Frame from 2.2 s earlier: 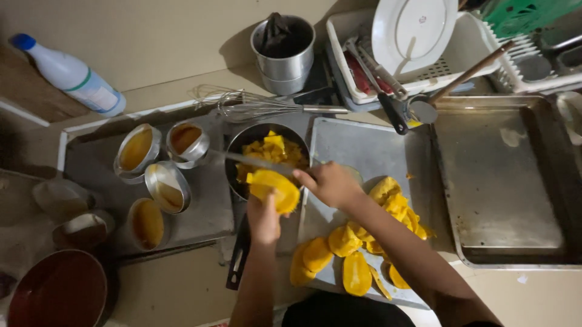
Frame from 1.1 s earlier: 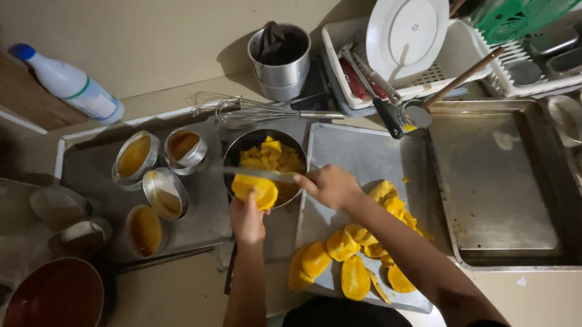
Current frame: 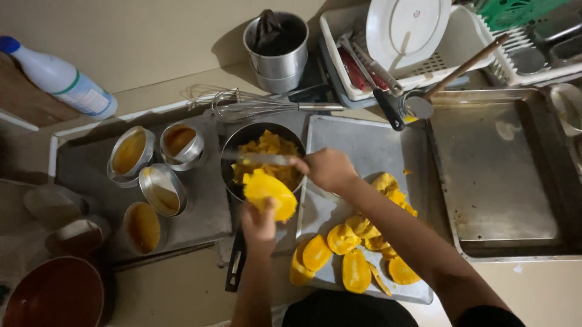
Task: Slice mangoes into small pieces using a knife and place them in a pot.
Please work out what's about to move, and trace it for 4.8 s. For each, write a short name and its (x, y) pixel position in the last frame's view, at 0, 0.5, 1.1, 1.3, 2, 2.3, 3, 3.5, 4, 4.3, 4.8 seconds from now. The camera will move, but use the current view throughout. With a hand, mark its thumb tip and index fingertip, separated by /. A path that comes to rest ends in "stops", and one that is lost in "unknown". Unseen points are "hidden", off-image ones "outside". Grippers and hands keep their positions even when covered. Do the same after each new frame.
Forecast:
kitchen knife with black handle: (277, 160) (280, 148) (287, 174) (283, 187) (282, 196) (266, 187) (278, 198) (275, 203) (266, 197) (272, 192) (276, 197)
large peeled mango slice: (270, 193) (272, 182) (279, 193) (280, 191) (274, 187) (278, 195) (278, 191) (278, 194) (272, 192) (278, 192) (278, 192)
left hand: (269, 199)/(265, 190) (279, 198)/(278, 191) (293, 211)/(293, 184) (296, 209)/(296, 194) (297, 207)/(300, 207) (299, 211)/(297, 205) (297, 201)/(297, 205) (297, 204)/(300, 207) (297, 205)/(293, 193) (284, 200)/(290, 200) (289, 202)/(287, 195)
right hand: (291, 167)/(310, 171) (279, 190)/(290, 190) (306, 185)/(313, 197) (308, 195)/(317, 201) (303, 206)/(320, 197) (286, 194)/(304, 188) (298, 200)/(312, 197) (301, 205)/(317, 195) (289, 203)/(303, 190) (298, 196)/(314, 185) (301, 203)/(315, 191)

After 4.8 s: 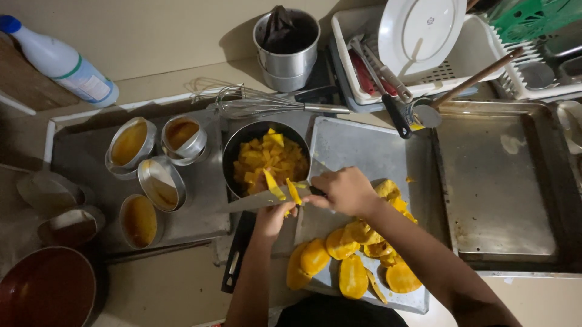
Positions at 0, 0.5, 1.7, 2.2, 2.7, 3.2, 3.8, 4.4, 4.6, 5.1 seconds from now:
kitchen knife with black handle: (280, 195) (270, 199) (265, 164) (269, 183) (280, 159) (269, 181) (264, 151) (276, 167) (282, 143) (292, 145)
large peeled mango slice: (281, 189) (280, 191) (273, 187) (276, 185) (269, 185) (260, 183) (261, 183) (253, 179) (272, 181) (273, 170)
left hand: (292, 200)/(290, 193) (292, 204)/(290, 201) (296, 198)/(272, 173) (292, 190)/(276, 178) (258, 178)/(258, 175) (254, 181)/(248, 177) (265, 191)/(250, 181) (259, 187)/(257, 181) (272, 188)/(261, 174) (280, 183)/(272, 175)
right hand: (306, 203)/(320, 191) (300, 206)/(309, 185) (290, 170)/(306, 170) (289, 193)/(313, 184) (303, 173)/(313, 180) (291, 195)/(311, 196) (278, 168)/(296, 176) (286, 181)/(295, 191) (292, 165)/(305, 171) (288, 168)/(289, 186)

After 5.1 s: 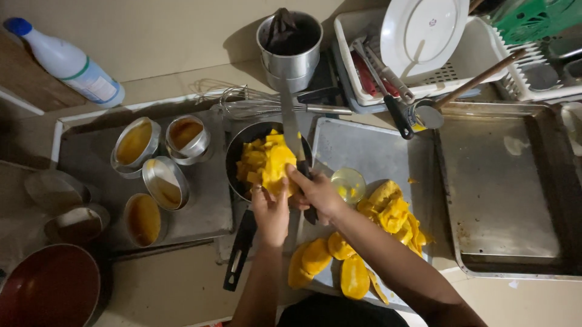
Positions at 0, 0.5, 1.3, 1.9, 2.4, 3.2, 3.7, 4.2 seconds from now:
kitchen knife with black handle: (295, 145) (291, 134) (271, 194) (270, 196) (267, 184) (284, 166) (280, 164) (292, 217)
large peeled mango slice: (276, 171) (275, 177) (266, 189) (268, 188) (270, 195) (242, 173) hidden hidden
left hand: (283, 183)/(276, 175) (282, 182)/(280, 176) (248, 173)/(261, 156) (249, 176)/(265, 156) (250, 181)/(267, 162) (266, 195)/(266, 181) (237, 179)/(238, 166) (239, 175)/(230, 165)
right hand: (291, 168)/(292, 186) (290, 171)/(299, 171) (300, 206)/(312, 207) (296, 207)/(310, 203) (289, 198)/(305, 196) (306, 183)/(314, 192) (297, 164)/(299, 187) (305, 223)/(303, 238)

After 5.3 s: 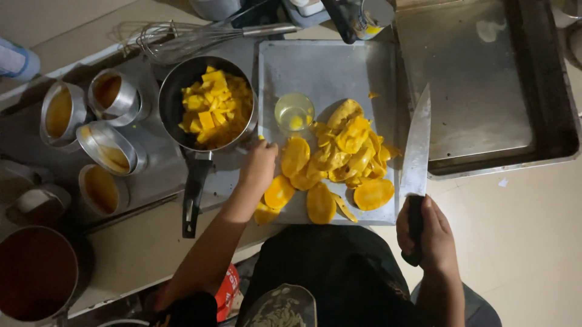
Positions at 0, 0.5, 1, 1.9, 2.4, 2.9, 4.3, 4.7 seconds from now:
kitchen knife with black handle: (416, 173) (422, 176) (417, 179) (407, 177) (396, 174) (377, 150) (413, 157) (409, 158)
oval mango slice: (306, 175) (306, 175) (306, 175) (306, 175) (322, 163) (332, 176) (353, 171) (354, 163)
rounded mango slice: (295, 156) (295, 156) (295, 156) (316, 139) (314, 143) (319, 142) stops
left hand: (271, 157)/(273, 151) (272, 140)/(267, 139) (221, 110)/(218, 99) (312, 173)/(315, 141) (319, 176)/(321, 146) (308, 169)/(309, 158) (334, 175)/(343, 163) (336, 180)/(334, 159)
right hand: (430, 198)/(407, 207) (431, 202)/(409, 208) (430, 203)/(406, 207) (386, 210)/(407, 212) (384, 199)/(400, 194) (361, 180)/(374, 175) (374, 173)/(369, 171) (372, 171)/(369, 167)

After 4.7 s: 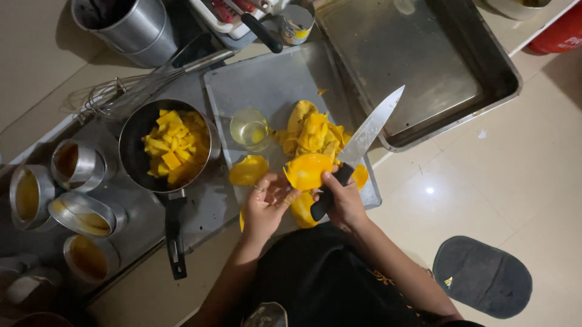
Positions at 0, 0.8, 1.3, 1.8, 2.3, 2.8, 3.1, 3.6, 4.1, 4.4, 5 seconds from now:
kitchen knife with black handle: (355, 152) (344, 153) (348, 153) (327, 155) (338, 158) (345, 161) (426, 147) (379, 140) (378, 134) (358, 122) (362, 134)
oval mango slice: (308, 171) (307, 176) (294, 182) (297, 183) (301, 178) (309, 176) (359, 163) (333, 168) (311, 175) (301, 170) (279, 161)
left hand: (294, 192)/(287, 174) (296, 196)/(280, 186) (277, 178)/(271, 173) (282, 168)/(282, 166) (263, 157)/(275, 163) (250, 151)/(265, 165) (308, 148)/(283, 125) (332, 181)/(326, 160) (314, 182)/(309, 160) (304, 176)/(303, 158) (275, 161)/(276, 153)
right hand: (326, 174)/(323, 170) (317, 181)/(313, 174) (311, 189)/(312, 172) (306, 180)/(298, 173) (314, 177)/(308, 169) (325, 176)/(322, 171) (372, 169)/(373, 161) (342, 176)/(350, 169) (337, 171)/(338, 161) (327, 175)/(330, 169) (332, 175)/(332, 173)

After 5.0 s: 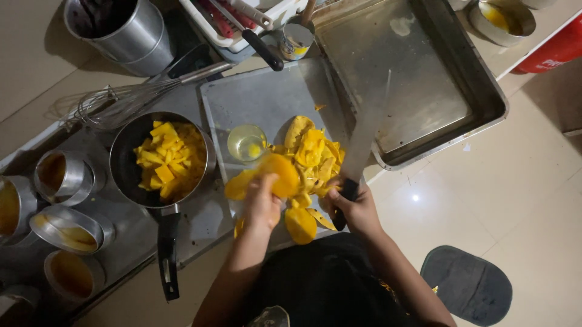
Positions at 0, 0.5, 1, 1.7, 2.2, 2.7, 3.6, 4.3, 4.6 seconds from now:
kitchen knife with black handle: (360, 150) (329, 144) (195, 191) (152, 185) (182, 155) (200, 137) (183, 190) (163, 201) (156, 190)
oval mango slice: (278, 175) (240, 170) (170, 187) (149, 199) (164, 181) (188, 181) (182, 183) (167, 197) (175, 197)
left hand: (273, 174)/(274, 166) (233, 172)/(236, 162) (157, 187)/(164, 180) (146, 201)/(140, 191) (164, 189)/(156, 181) (191, 187)/(183, 178) (167, 185)/(173, 175) (161, 204)/(160, 189) (168, 203)/(171, 191)
right hand: (331, 190)/(331, 187) (320, 185)/(336, 177) (224, 201)/(240, 197) (173, 192)/(191, 184) (179, 185)/(195, 189) (197, 168)/(201, 166) (212, 206)/(229, 197) (196, 210)/(209, 199) (185, 201)/(201, 190)

